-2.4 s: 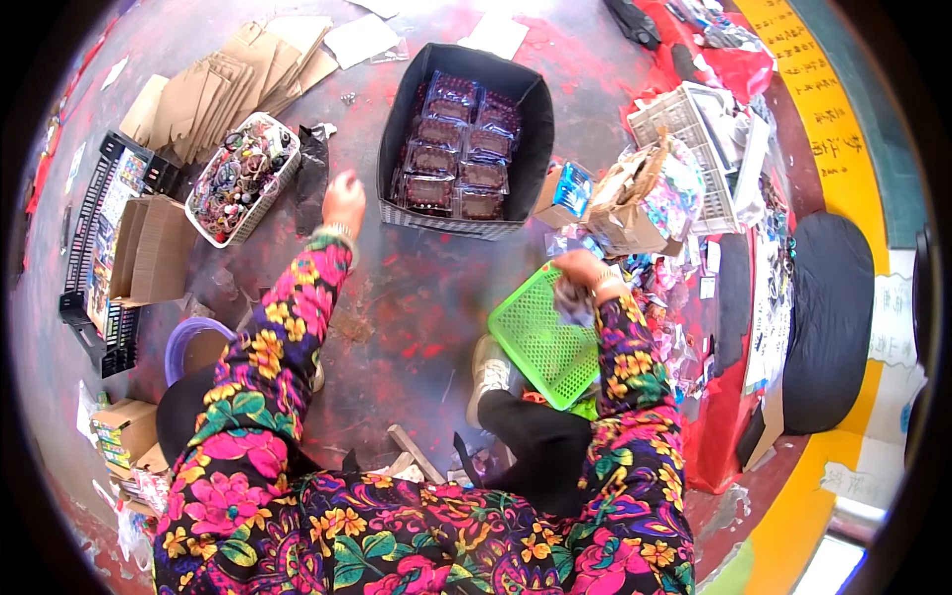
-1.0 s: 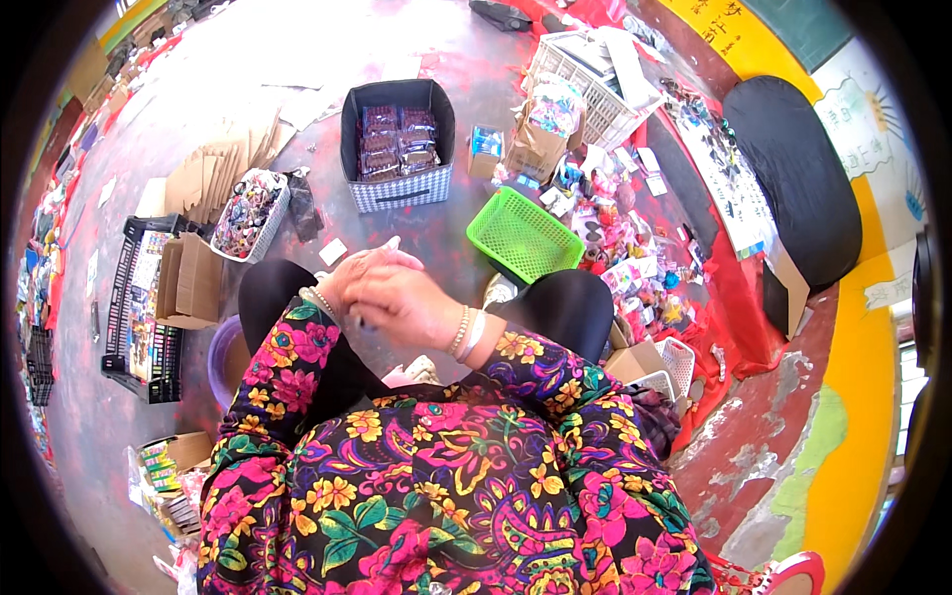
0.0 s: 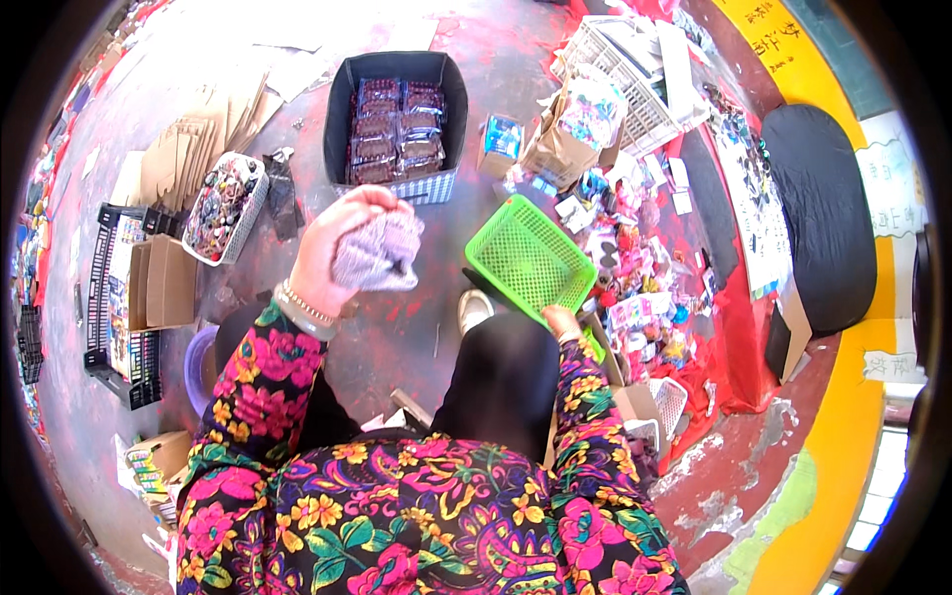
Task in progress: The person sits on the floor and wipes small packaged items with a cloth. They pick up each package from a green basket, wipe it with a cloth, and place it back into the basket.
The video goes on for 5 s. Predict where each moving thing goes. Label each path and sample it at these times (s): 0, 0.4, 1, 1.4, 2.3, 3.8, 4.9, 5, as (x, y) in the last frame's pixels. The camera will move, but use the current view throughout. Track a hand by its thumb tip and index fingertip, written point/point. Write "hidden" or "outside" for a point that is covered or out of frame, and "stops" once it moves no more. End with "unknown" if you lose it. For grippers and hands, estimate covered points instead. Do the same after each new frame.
purple cloth: (376, 253) (374, 266) (378, 283) (377, 286) (346, 244) (357, 310) (339, 293) (336, 288)
small box of blue packs: (500, 144) (500, 144) (500, 144) (500, 144) (491, 137) (489, 127) stops
cardboard box of colourful packets: (574, 131) (574, 131) (574, 131) (574, 131) (574, 131) (541, 142) (411, 296) (405, 298)
clear bag of colourful hair ties: (595, 109) (595, 109) (595, 109) (595, 109) (595, 109) (561, 116) (424, 231) (418, 231)
left hand: (368, 207)/(391, 202) (369, 220)/(388, 219) (378, 240)/(393, 242) (380, 247)/(395, 247) (345, 218)/(356, 214) (360, 271)/(372, 271) (335, 253)/(343, 255) (330, 248)/(338, 251)
right hand: (542, 315)/(543, 314) (522, 316)/(523, 317) (536, 308)/(546, 309) (554, 186)/(569, 168) (486, 169)/(489, 161) (501, 172)/(501, 177) (377, 386)/(381, 383) (377, 393)/(383, 385)

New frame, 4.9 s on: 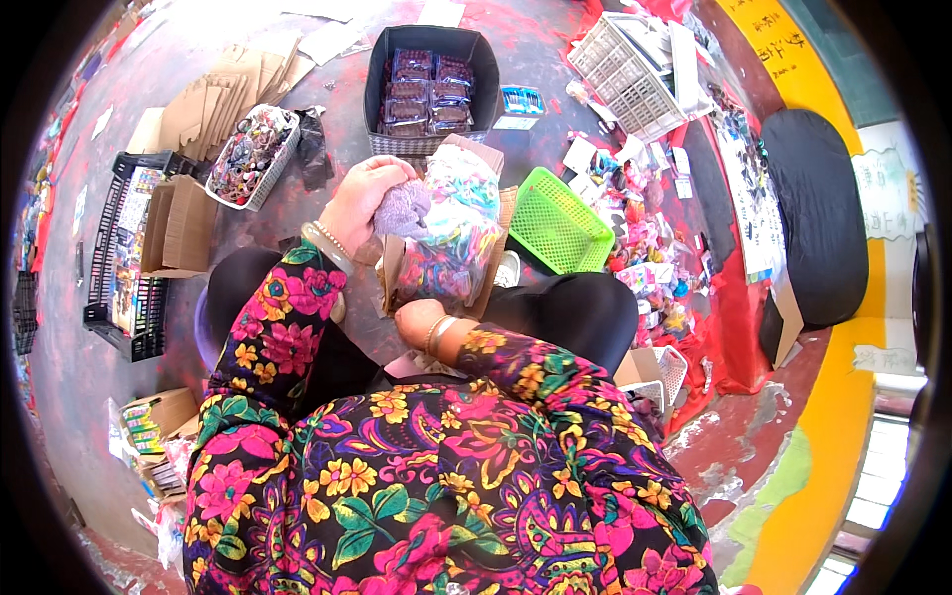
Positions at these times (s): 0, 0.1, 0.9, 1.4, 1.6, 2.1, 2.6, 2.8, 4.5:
purple cloth: (403, 208) (400, 204) (397, 211) (340, 208) (316, 220) (365, 227) (276, 196) (215, 235) (333, 212)
green plastic basket: (561, 223) (561, 223) (561, 223) (556, 226) (555, 230) (524, 237) (583, 226) (610, 162) (261, 238)
cardboard box of colourful packets: (446, 242) (444, 240) (424, 237) stops
clear bag of colourful hair ties: (463, 184) (460, 182) (441, 194) stops
left hand: (405, 171)/(412, 173) (400, 166)/(408, 170) (392, 176)/(401, 175) (321, 171)/(339, 167) (292, 182)/(308, 175) (351, 193)/(364, 189) (240, 181)/(252, 166) (175, 229)/(188, 206) (283, 198)/(310, 167)
right hand: (405, 328)/(409, 327) (408, 332)/(414, 325) (557, 299)/(560, 293) (553, 276)/(559, 268) (549, 281)/(549, 282) (481, 265)/(488, 270) (602, 226)/(596, 227) (619, 184)/(620, 179) (329, 190)/(324, 160)

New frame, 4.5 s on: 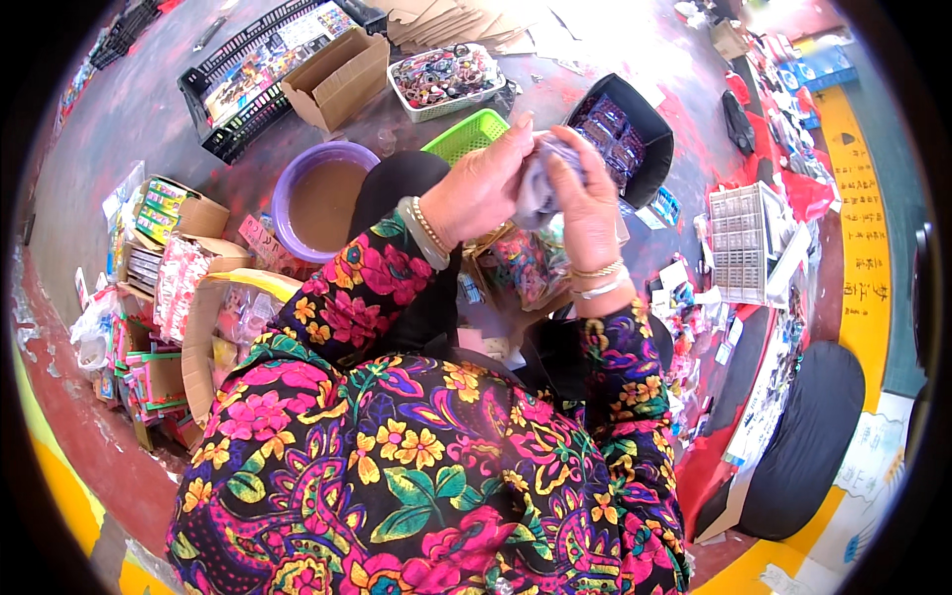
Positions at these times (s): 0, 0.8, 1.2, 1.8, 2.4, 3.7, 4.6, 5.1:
purple cloth: (541, 181) (596, 310) (581, 291) (571, 277) (574, 278) (566, 283) (561, 287) (650, 256)
green plastic basket: (467, 146) (451, 197) (437, 127) (428, 131) (426, 106) (445, 144) (436, 176) (456, 153)
left hand: (524, 135)/(557, 133) (403, 232)/(404, 233) (416, 176)/(405, 179) (419, 174)/(417, 172) (371, 115)/(369, 120) (408, 183)/(407, 182) (389, 207)/(392, 204) (403, 138)/(405, 144)
right hand: (550, 162)/(558, 136) (621, 292)/(619, 271) (606, 273)/(602, 253) (589, 255)/(587, 237) (590, 257)/(586, 239) (579, 262)/(575, 242) (587, 254)/(576, 244) (680, 247)/(668, 235)

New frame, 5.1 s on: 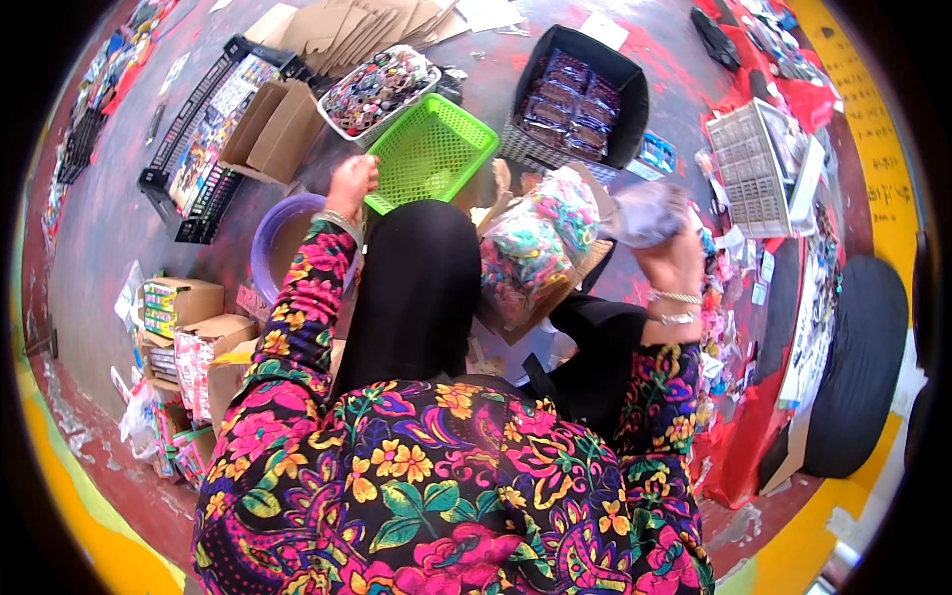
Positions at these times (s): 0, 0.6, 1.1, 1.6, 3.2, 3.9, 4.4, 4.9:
purple cloth: (647, 214) (648, 207) (599, 172) (532, 203) (690, 248) (631, 208) (640, 212) (688, 232)
clear bag of colourful hair ties: (565, 207) (565, 207) (565, 207) (565, 207) (613, 187) (582, 189) (613, 200) (589, 217)
left hand: (371, 157)/(377, 161) (610, 161)/(622, 165) (567, 117)/(566, 116) (589, 145)/(591, 133) (594, 144)/(591, 123) (596, 150)/(599, 146) (631, 222)/(636, 195) (594, 207)/(597, 208)
right hand: (678, 197)/(661, 188) (696, 215)/(671, 178) (644, 218)/(648, 196) (581, 211)/(573, 209) (678, 205)/(680, 201) (620, 153)/(616, 165) (648, 171)/(635, 163) (683, 184)/(682, 189)

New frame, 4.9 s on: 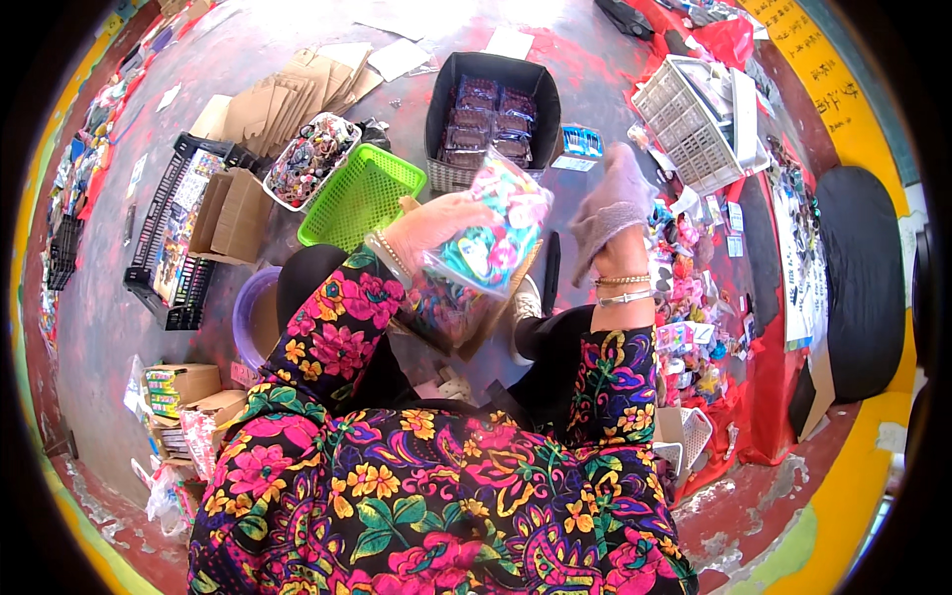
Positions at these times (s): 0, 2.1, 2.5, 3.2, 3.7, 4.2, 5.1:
purple cloth: (613, 205) (516, 221) (560, 185) (547, 186) (548, 187) (542, 184) (533, 201)
clear bag of colourful hair ties: (492, 223) (458, 231) (501, 228) (491, 234) (470, 185) (490, 209) (460, 173)
left hand: (492, 212)/(501, 212) (450, 172)/(495, 157) (498, 196)/(527, 183) (493, 199)/(518, 195) (435, 155)/(478, 154) (486, 174)/(509, 172) (438, 146)/(462, 143)
right hand: (591, 160)/(595, 166) (484, 205)/(501, 163) (543, 160)/(537, 150) (516, 165)/(520, 150) (555, 147)/(515, 144) (523, 163)/(521, 136) (544, 163)/(526, 155)

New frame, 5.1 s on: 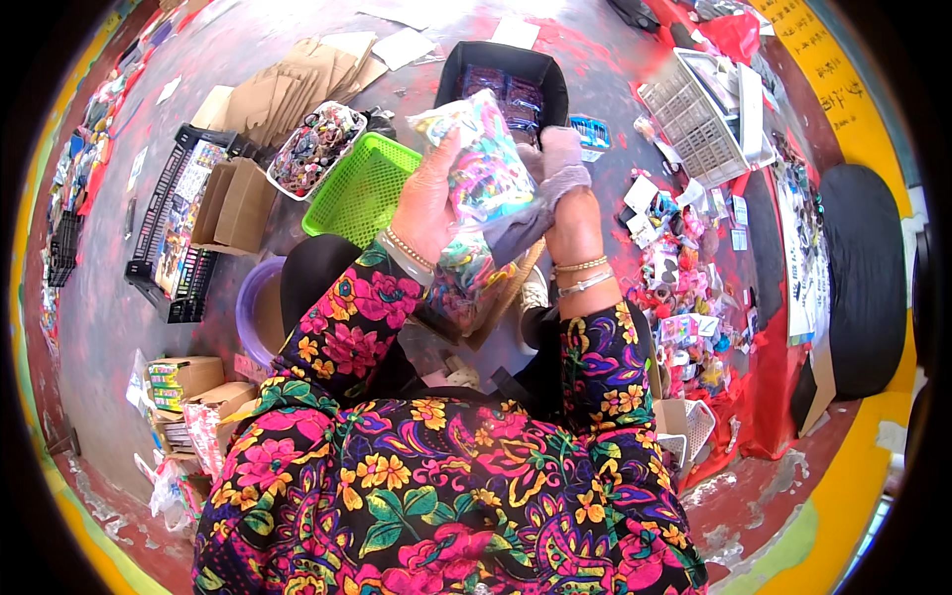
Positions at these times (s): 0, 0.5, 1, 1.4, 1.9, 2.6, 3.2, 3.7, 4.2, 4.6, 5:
purple cloth: (547, 190) (559, 185) (583, 186) (613, 191) (600, 182) (590, 188) (525, 219) (480, 239) (570, 190) (538, 199) (553, 187)
clear bag of colourful hair ties: (476, 161) (498, 159) (517, 227) (508, 171) (530, 188) (503, 181) (485, 183) (452, 173) (502, 199) (495, 187) (504, 180)
left hand: (454, 133)/(477, 131) (441, 136)/(480, 132) (503, 203)/(520, 190) (469, 158)/(479, 150) (503, 188)/(514, 165) (488, 173)/(497, 132) (482, 188)/(504, 158) (444, 151)/(473, 145) (481, 163)/(519, 158) (467, 155)/(483, 148) (516, 185)/(517, 160)
right hand: (558, 153)/(540, 145) (556, 142)/(535, 134) (551, 172)/(539, 146) (639, 145)/(611, 140) (592, 161)/(598, 152) (633, 155)/(602, 148) (494, 177)/(511, 130) (451, 212)/(457, 168) (567, 157)/(567, 134) (540, 158)/(517, 144) (554, 146)/(539, 137)

